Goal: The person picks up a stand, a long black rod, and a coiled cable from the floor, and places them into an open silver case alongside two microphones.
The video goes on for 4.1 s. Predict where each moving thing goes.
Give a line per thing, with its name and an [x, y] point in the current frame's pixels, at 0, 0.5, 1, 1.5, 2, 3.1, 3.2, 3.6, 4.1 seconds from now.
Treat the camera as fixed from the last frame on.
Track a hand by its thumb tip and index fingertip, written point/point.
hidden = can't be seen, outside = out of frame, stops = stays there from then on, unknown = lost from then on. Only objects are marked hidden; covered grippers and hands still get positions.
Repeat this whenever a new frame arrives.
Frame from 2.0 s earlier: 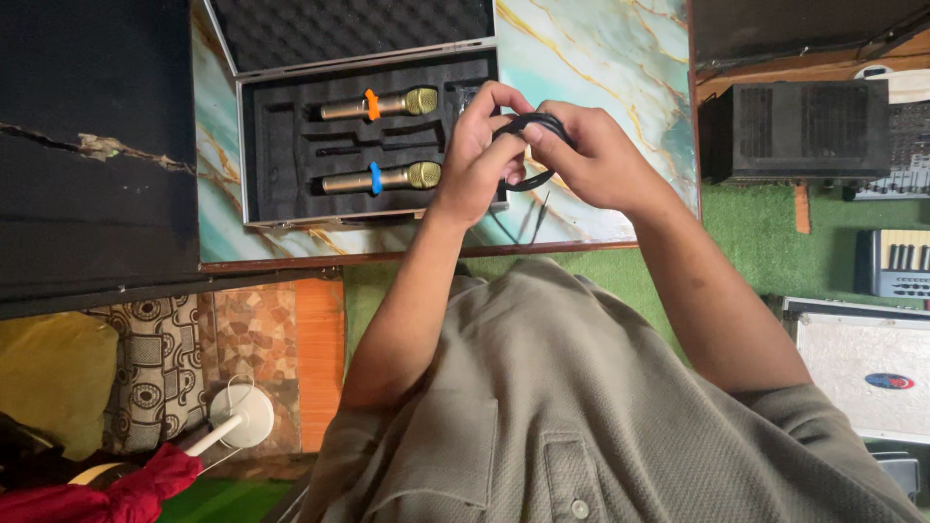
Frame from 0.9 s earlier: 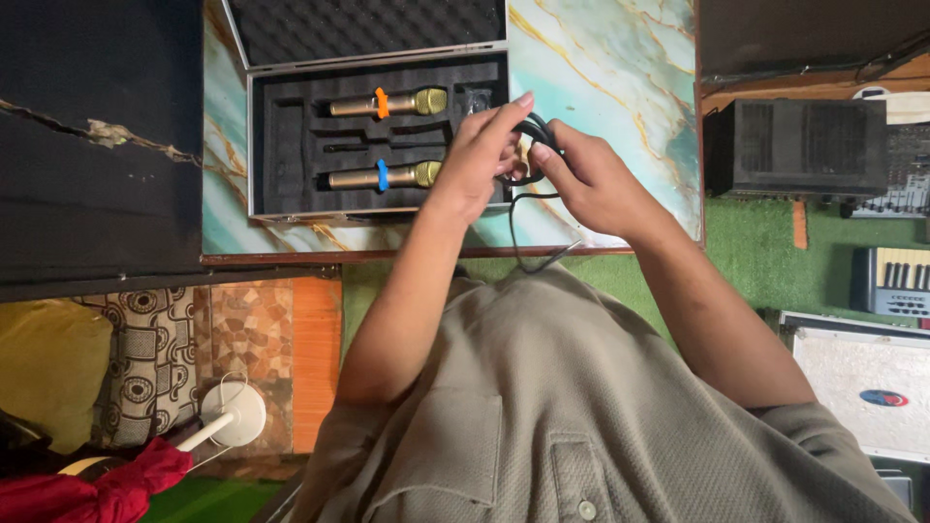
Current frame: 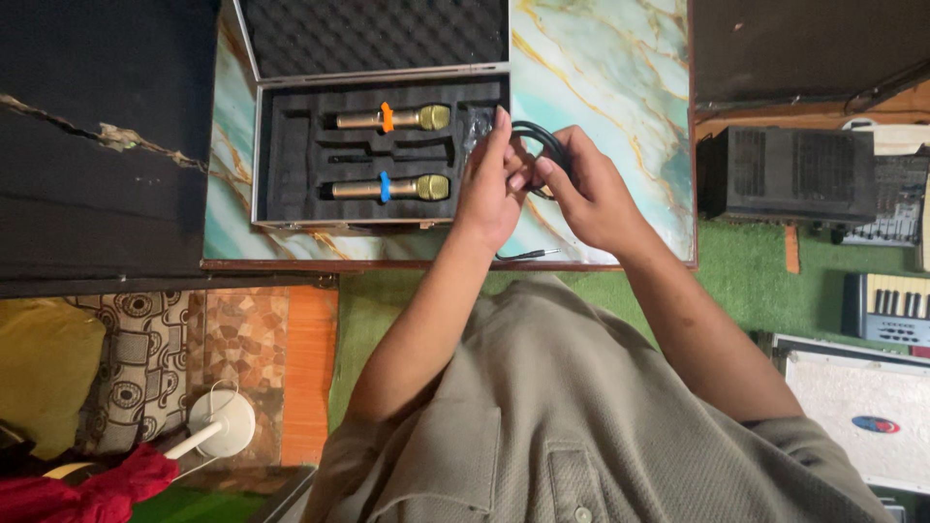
coiled black audio cable: [535, 154] [532, 158] [499, 141] [479, 123] [509, 128] [551, 160] [551, 169] [544, 187] [530, 177]
left hand: [496, 117]/[500, 158] [498, 125]/[514, 147] [478, 98]/[471, 130] [436, 68]/[451, 111] [482, 81]/[489, 108] [518, 108]/[519, 148] [516, 121]/[536, 154] [543, 146]/[539, 183] [509, 134]/[514, 149]
right hand: [541, 166]/[543, 161] [539, 154]/[537, 154] [499, 138]/[494, 137] [470, 153]/[475, 106] [514, 130]/[510, 97] [555, 168]/[551, 154] [556, 174]/[552, 162] [540, 186]/[540, 168] [534, 204]/[527, 170]

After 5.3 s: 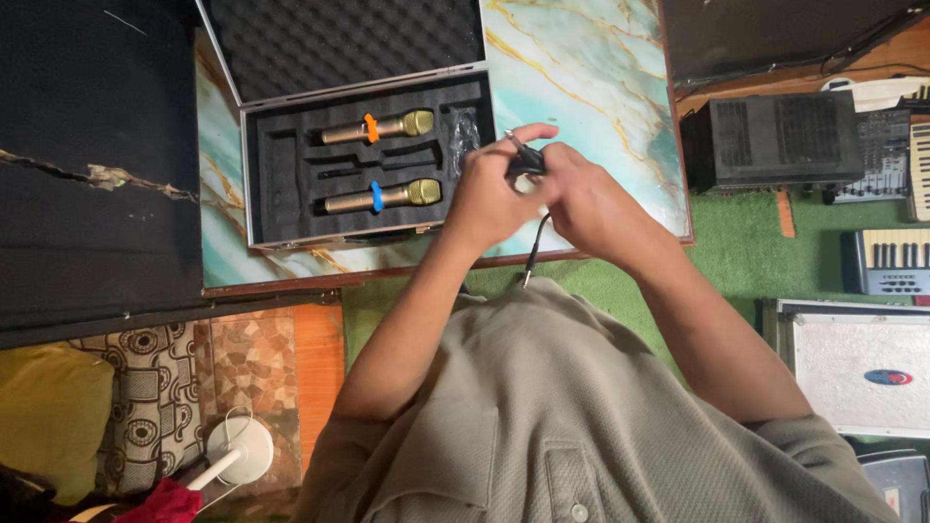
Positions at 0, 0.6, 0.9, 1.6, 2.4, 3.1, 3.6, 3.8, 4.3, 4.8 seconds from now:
coiled black audio cable: [529, 163] [515, 164] [514, 159] [536, 145] [547, 154] [519, 140] [519, 137] [520, 137] [527, 137] [532, 160]
left hand: [558, 180]/[550, 136] [474, 115]/[491, 142] [477, 121]/[493, 143] [503, 126]/[417, 31] [537, 97]/[534, 118] [515, 81]/[493, 123] [490, 80]/[492, 120] [493, 79]/[493, 124] [518, 72]/[525, 89] [560, 104]/[553, 96]
right hand: [549, 195]/[537, 174] [514, 189]/[524, 166] [521, 179]/[534, 163] [557, 159]/[571, 147] [536, 170]/[543, 147] [526, 165]/[516, 122] [514, 168]/[526, 146] [521, 164]/[536, 150] [536, 157]/[556, 143] [530, 168]/[536, 136]

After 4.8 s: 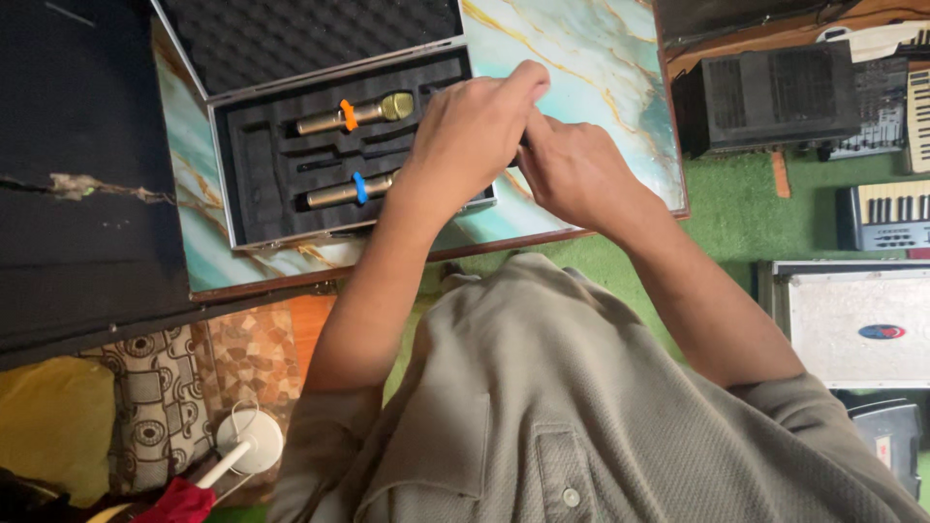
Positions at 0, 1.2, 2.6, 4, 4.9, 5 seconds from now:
coiled black audio cable: [519, 148] [507, 134] [548, 107] [548, 83] [553, 122] [561, 121]
left hand: [546, 87]/[538, 79] [500, 73]/[470, 108] [511, 70]/[535, 107] [532, 81]/[538, 87] [537, 111]/[530, 121] [545, 113]/[536, 118]
right hand: [517, 156]/[522, 121] [545, 131]/[535, 115] [556, 106]/[562, 92] [575, 76]/[569, 62] [575, 130]/[579, 76] [584, 126]/[583, 77]

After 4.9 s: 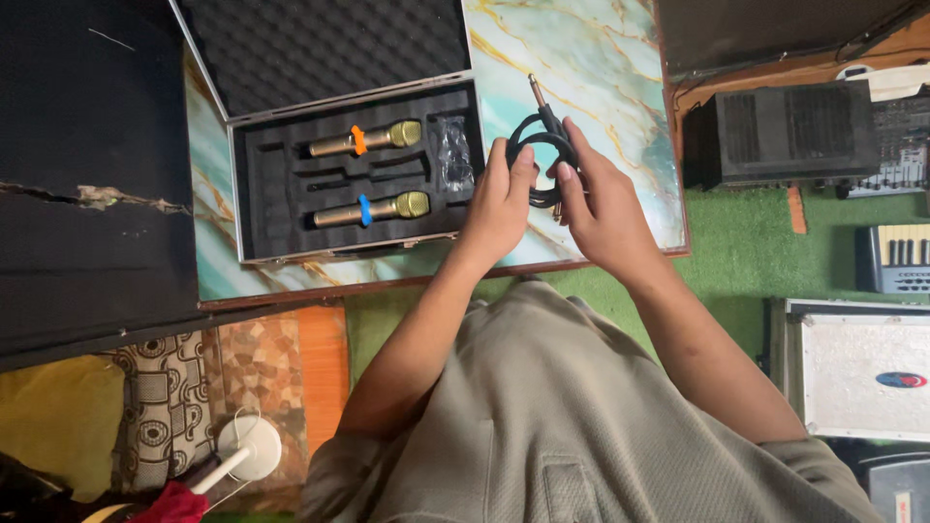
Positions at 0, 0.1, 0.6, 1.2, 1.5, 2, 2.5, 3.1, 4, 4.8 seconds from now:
coiled black audio cable: [542, 163] [551, 162] [558, 169] [442, 207] [372, 247] [241, 340] [177, 382] [182, 292] [234, 194] [262, 194]
left hand: [527, 152]/[522, 159] [534, 154]/[527, 157] [538, 183]/[524, 156] [439, 226]/[419, 201] [373, 262]/[348, 239] [260, 348]/[256, 345] [198, 384]/[197, 380] [189, 300]/[192, 296] [241, 204]/[240, 200] [261, 195]/[263, 200]
right hand: [562, 173]/[568, 121] [570, 169]/[572, 121] [580, 172]/[586, 122] [476, 208]/[469, 154] [408, 242]/[401, 208] [286, 326]/[281, 298] [226, 378]/[217, 342] [222, 298]/[220, 257] [251, 214]/[267, 182] [284, 212]/[291, 180]

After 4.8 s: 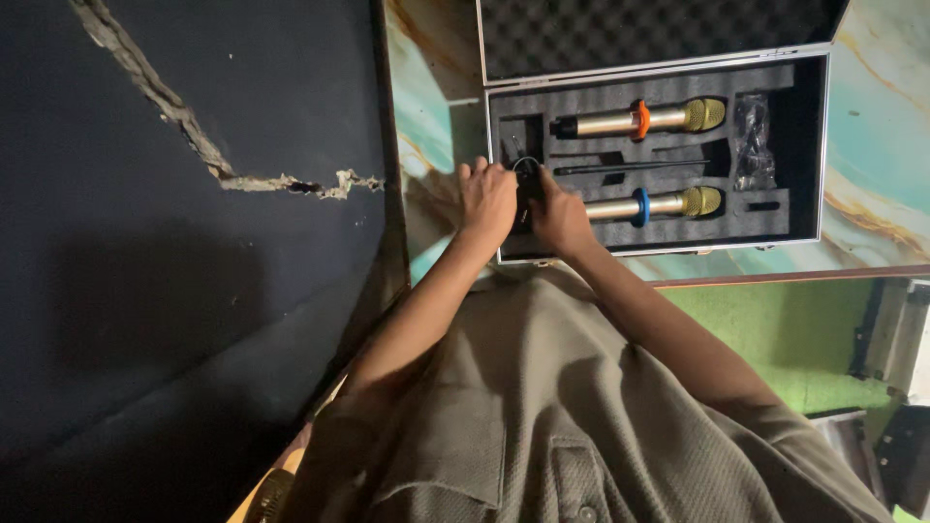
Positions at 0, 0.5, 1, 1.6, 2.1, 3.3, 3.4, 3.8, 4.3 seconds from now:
coiled black audio cable: [526, 185] [525, 185] [526, 187] [527, 185] [527, 182] hidden hidden [542, 209] [542, 209]
left hand: [512, 182]/[509, 187] [507, 192]/[506, 193] [506, 186]/[507, 182] [507, 191]/[510, 179] [525, 206]/[515, 193] [721, 181]/[730, 101] [723, 169]/[733, 80] [732, 176]/[766, 95] [861, 173]/[790, 196]
right hand: [534, 203]/[544, 164] [543, 203]/[543, 163] [539, 206]/[537, 172] [536, 216]/[542, 188] [548, 209]/[550, 180] [912, 160]/outside [928, 163]/outside outside outside

